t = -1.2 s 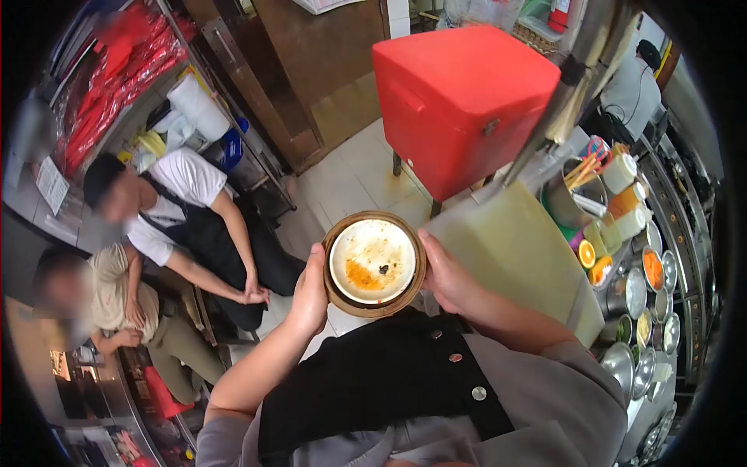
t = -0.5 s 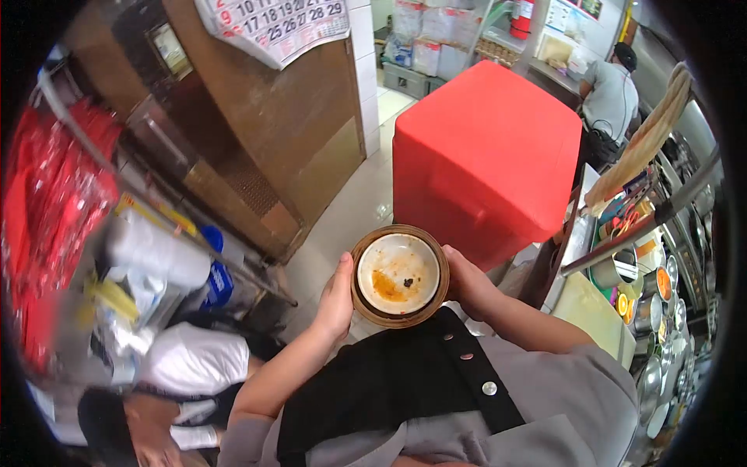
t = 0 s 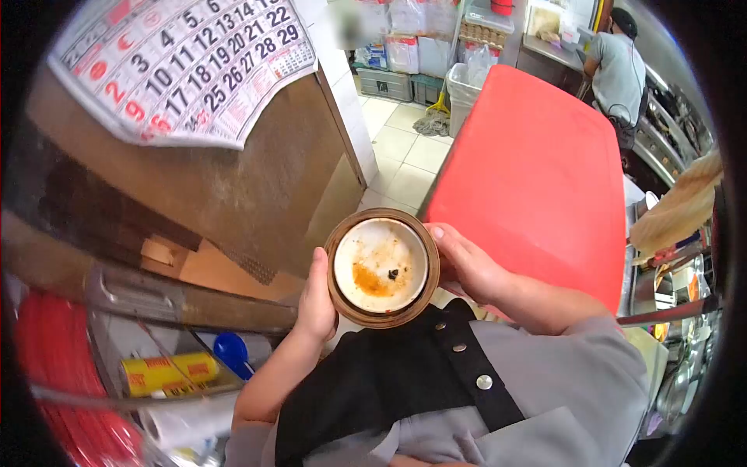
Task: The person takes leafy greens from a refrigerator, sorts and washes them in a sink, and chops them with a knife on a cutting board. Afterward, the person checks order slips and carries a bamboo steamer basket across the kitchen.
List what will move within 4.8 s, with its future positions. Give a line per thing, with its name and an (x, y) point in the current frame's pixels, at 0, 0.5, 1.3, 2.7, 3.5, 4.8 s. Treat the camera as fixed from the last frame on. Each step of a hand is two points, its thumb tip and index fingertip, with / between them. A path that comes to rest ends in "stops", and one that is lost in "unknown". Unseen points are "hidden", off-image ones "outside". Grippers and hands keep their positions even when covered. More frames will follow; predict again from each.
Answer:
bamboo steamer baskets with dirty white dish: (382, 267) (351, 129) (443, 39) (371, 8) (295, 24) (222, 40)
left hand: (315, 249)/(353, 242) (312, 109)/(340, 117) (424, 24)/(440, 36) (357, 3)/(364, 8) (282, 30)/(286, 34) (214, 12)/(208, 10)
right hand: (436, 226)/(414, 235) (388, 108)/(381, 126) (467, 34)/(465, 45) (381, 2)/(379, 8) (297, 13)/(295, 21) (220, 35)/(217, 40)

